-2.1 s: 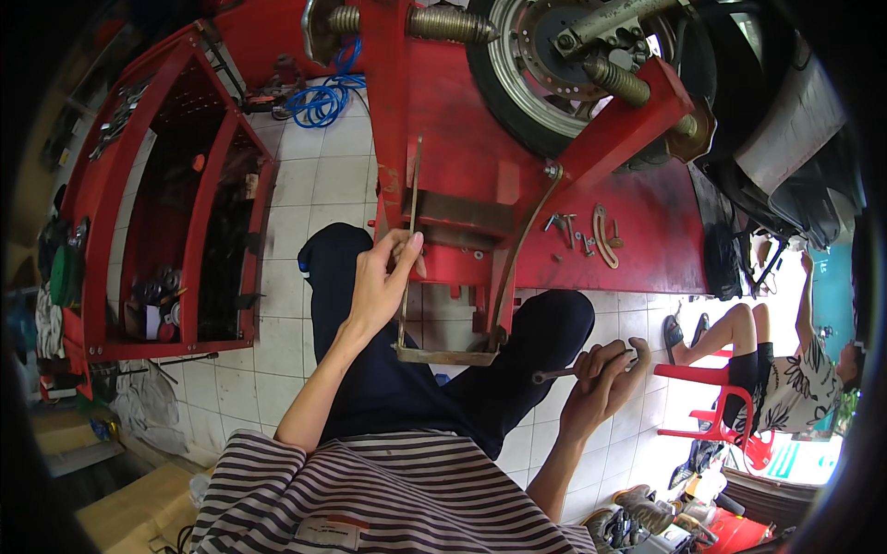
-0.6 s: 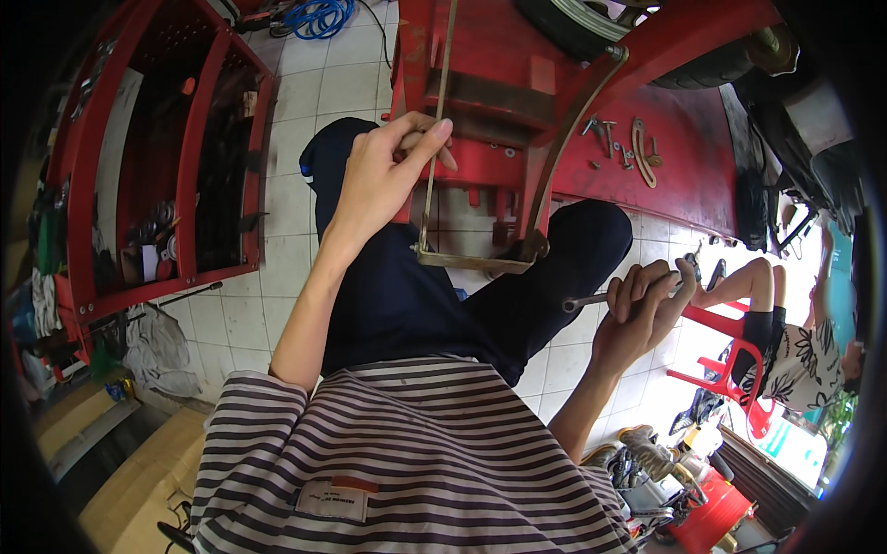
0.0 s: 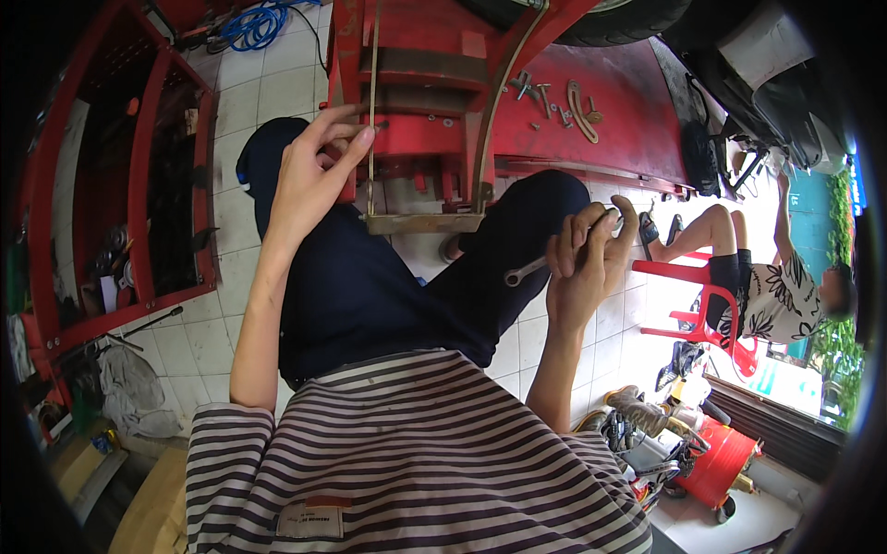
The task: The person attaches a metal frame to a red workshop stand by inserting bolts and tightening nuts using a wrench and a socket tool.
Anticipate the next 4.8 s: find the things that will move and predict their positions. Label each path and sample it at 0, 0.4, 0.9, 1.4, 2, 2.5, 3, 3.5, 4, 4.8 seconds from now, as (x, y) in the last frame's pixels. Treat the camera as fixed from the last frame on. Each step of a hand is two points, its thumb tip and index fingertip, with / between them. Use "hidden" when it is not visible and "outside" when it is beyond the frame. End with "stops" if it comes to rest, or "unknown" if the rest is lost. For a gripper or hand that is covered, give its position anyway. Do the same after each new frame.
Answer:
U-shaped metal frame with curved arms: (371, 145) (369, 133) (366, 115) (369, 120) (354, 127) (358, 123) (365, 130) (370, 117) (366, 112) (346, 115)
steel combination wrench: (552, 259) (605, 152) (586, 139) (577, 139) (601, 124) (574, 106) (542, 96) (556, 107) (575, 91) (618, 112)
left hand: (370, 126)/(361, 114) (389, 86)/(378, 106) (385, 96)/(369, 115) (379, 88)/(367, 117) (351, 88)/(349, 117) (352, 80)/(352, 108) (361, 86)/(359, 104) (382, 94)/(367, 114) (374, 90)/(361, 109) (336, 91)/(325, 120)
right hand: (618, 217)/(612, 195) (674, 127)/(665, 111) (639, 116)/(632, 105) (627, 108)/(621, 99) (634, 101)/(628, 95) (550, 99)/(557, 95) (532, 103)/(532, 89) (536, 104)/(544, 95) (554, 82)/(560, 82) (593, 76)/(605, 66)

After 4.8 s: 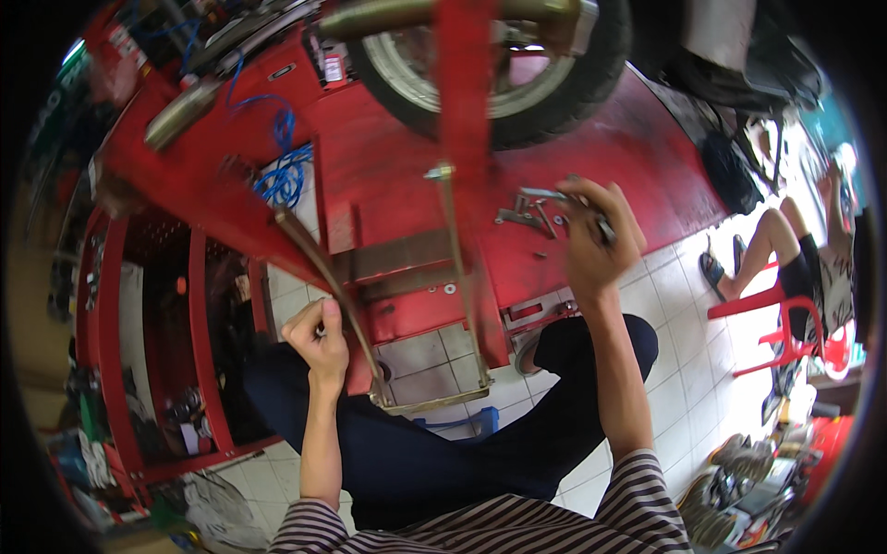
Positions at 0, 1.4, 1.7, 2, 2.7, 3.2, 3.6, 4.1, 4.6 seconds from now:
U-shaped metal frame with curved arms: (349, 312) (335, 311) (340, 318) (340, 316) (338, 318) (332, 305) (330, 303) (325, 299) (328, 294)
steel combination wrench: (604, 229) (385, 224) (383, 217) (383, 213) (382, 210) (377, 217) (371, 219) (364, 222) (362, 231)
long silver bolt: (543, 194) (265, 234) (261, 226) stops
left hand: (330, 296)/(334, 317) (255, 244)/(247, 224) (255, 239)/(244, 232) (253, 231)/(241, 226) (260, 237)/(237, 218) (251, 234)/(214, 255) (249, 230)/(206, 253) (252, 230)/(208, 263) (253, 241)/(212, 275)
right hand: (565, 194)/(570, 180) (337, 235)/(334, 190) (338, 229)/(341, 190) (337, 228)/(344, 194) (337, 227)/(342, 200) (327, 230)/(331, 207) (317, 237)/(325, 209) (309, 240)/(318, 210) (305, 243)/(311, 216)

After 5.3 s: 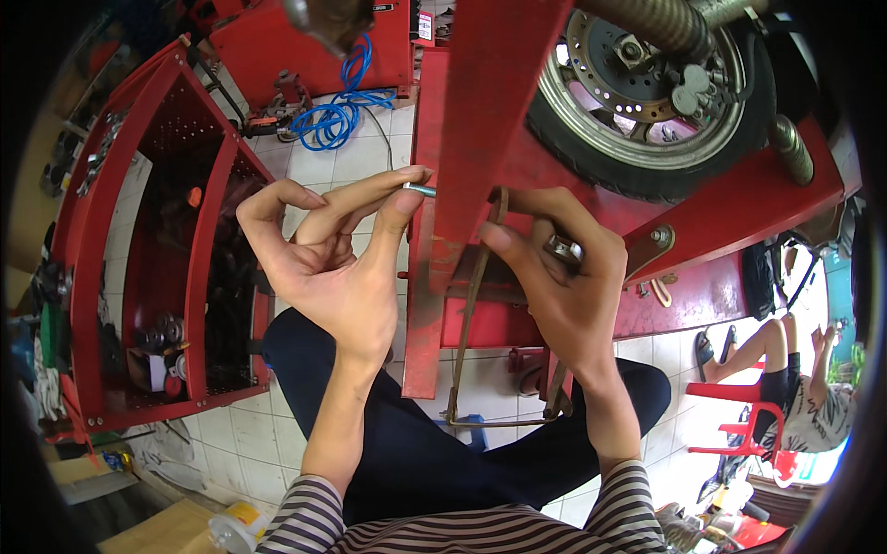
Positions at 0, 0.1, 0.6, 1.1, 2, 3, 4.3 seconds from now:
steel combination wrench: (564, 249) (567, 247) (562, 250) (573, 249) (559, 249) (544, 238) (577, 257)
long silver bolt: (420, 190) (421, 188) (412, 184) (431, 191) (404, 192) (460, 196) (469, 191)
left hand: (401, 188)/(316, 203) (404, 187)/(318, 200) (390, 173)/(386, 159) (413, 195)/(399, 174) (414, 200)/(398, 192) (430, 220)/(411, 210) (477, 222)/(422, 210)
right hand: (488, 234)/(500, 198) (490, 234)/(503, 200) (486, 234)/(500, 199) (493, 233)/(508, 198) (484, 229)/(496, 198) (473, 229)/(489, 205) (515, 233)/(500, 199)

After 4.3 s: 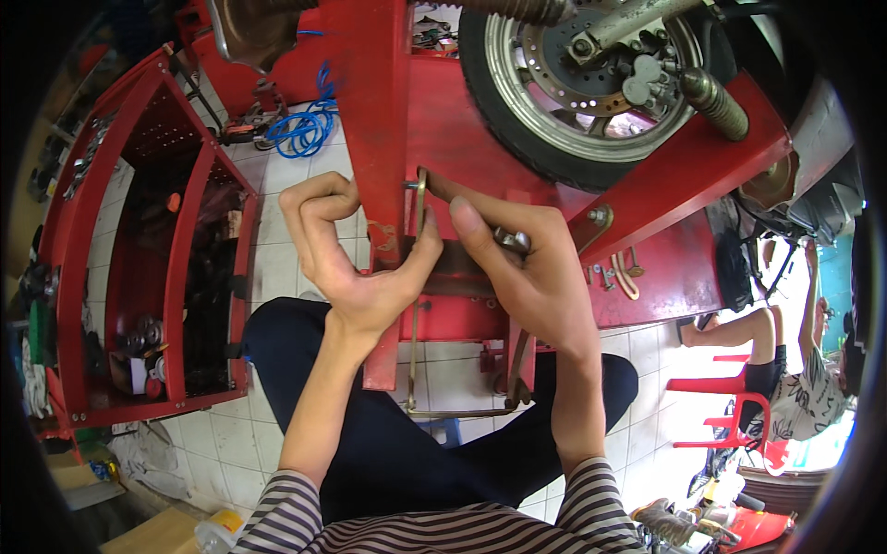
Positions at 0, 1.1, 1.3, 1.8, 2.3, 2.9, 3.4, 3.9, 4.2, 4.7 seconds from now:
U-shaped metal frame with curved arms: (416, 305) (428, 316) (422, 313) (433, 320) (427, 318) (428, 316) (423, 317) (426, 318) (431, 320) (424, 313)
steel combination wrench: (514, 241) (729, 274) (661, 262) (602, 278) (594, 267) (657, 266) (660, 265) (650, 263) (650, 264) (660, 267)
left hand: (421, 214)/(365, 202) (413, 202)/(355, 184) (401, 201)/(349, 182) (412, 197)/(358, 175) (410, 198)/(354, 177) (406, 198)/(355, 179) (406, 199)/(351, 179) (405, 200)/(354, 177) (413, 198)/(360, 184) (402, 200)/(350, 181)
right hand: (449, 219)/(440, 191) (718, 233)/(708, 227) (635, 262)/(641, 249) (578, 310)/(583, 286) (574, 283)/(585, 264) (627, 265)/(638, 258) (634, 260)/(641, 254) (620, 265)/(632, 260) (623, 260)/(634, 257) (635, 259)/(643, 258)

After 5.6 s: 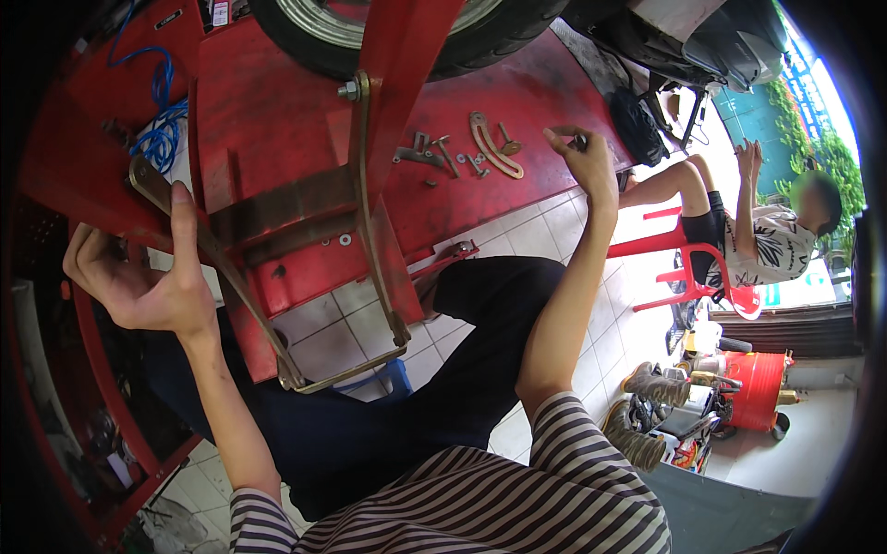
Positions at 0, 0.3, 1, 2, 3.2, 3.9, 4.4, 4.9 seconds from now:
U-shaped metal frame with curved arms: (244, 288) (250, 290) (216, 293) (229, 276) (246, 289) stops
steel combination wrench: (579, 141) (549, 140) (553, 166) (503, 172) (489, 149) (483, 146) (502, 138) (429, 152)
curved slotted brass bracket: (489, 148) (489, 148) (489, 148) (478, 136) stops
left hand: (174, 188)/(118, 201) (180, 180)/(126, 194) (198, 185)/(134, 211) (195, 185)/(135, 201) (188, 175)/(117, 190) stops
right hand: (543, 134)/(554, 136) (512, 143)/(529, 147) (520, 128)/(519, 136) (527, 167)/(482, 168) (467, 156)/(489, 150) (461, 163)/(467, 144) (473, 157)/(485, 132) (411, 158)/(421, 150)

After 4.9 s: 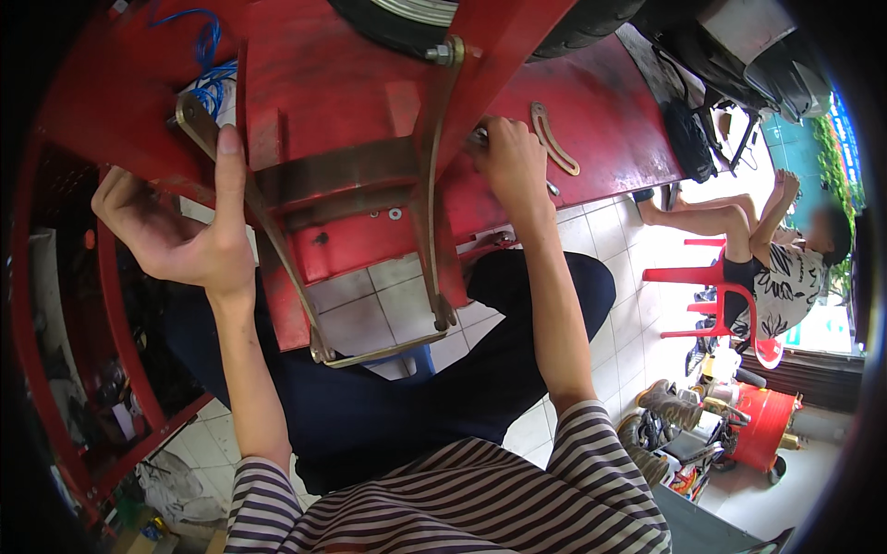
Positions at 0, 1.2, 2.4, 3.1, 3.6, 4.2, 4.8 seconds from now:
U-shaped metal frame with curved arms: (281, 252) (274, 256) (274, 269) (276, 269) (273, 267) (278, 266) (287, 263)
steel combination wrench: (484, 136) (476, 141) (506, 134) stops
left hand: (227, 131)/(157, 143) (224, 149)/(158, 164) (231, 129)/(164, 137) (232, 128)/(148, 138) (231, 126)/(132, 139) (224, 126)/(134, 140) (229, 119)/(127, 152)

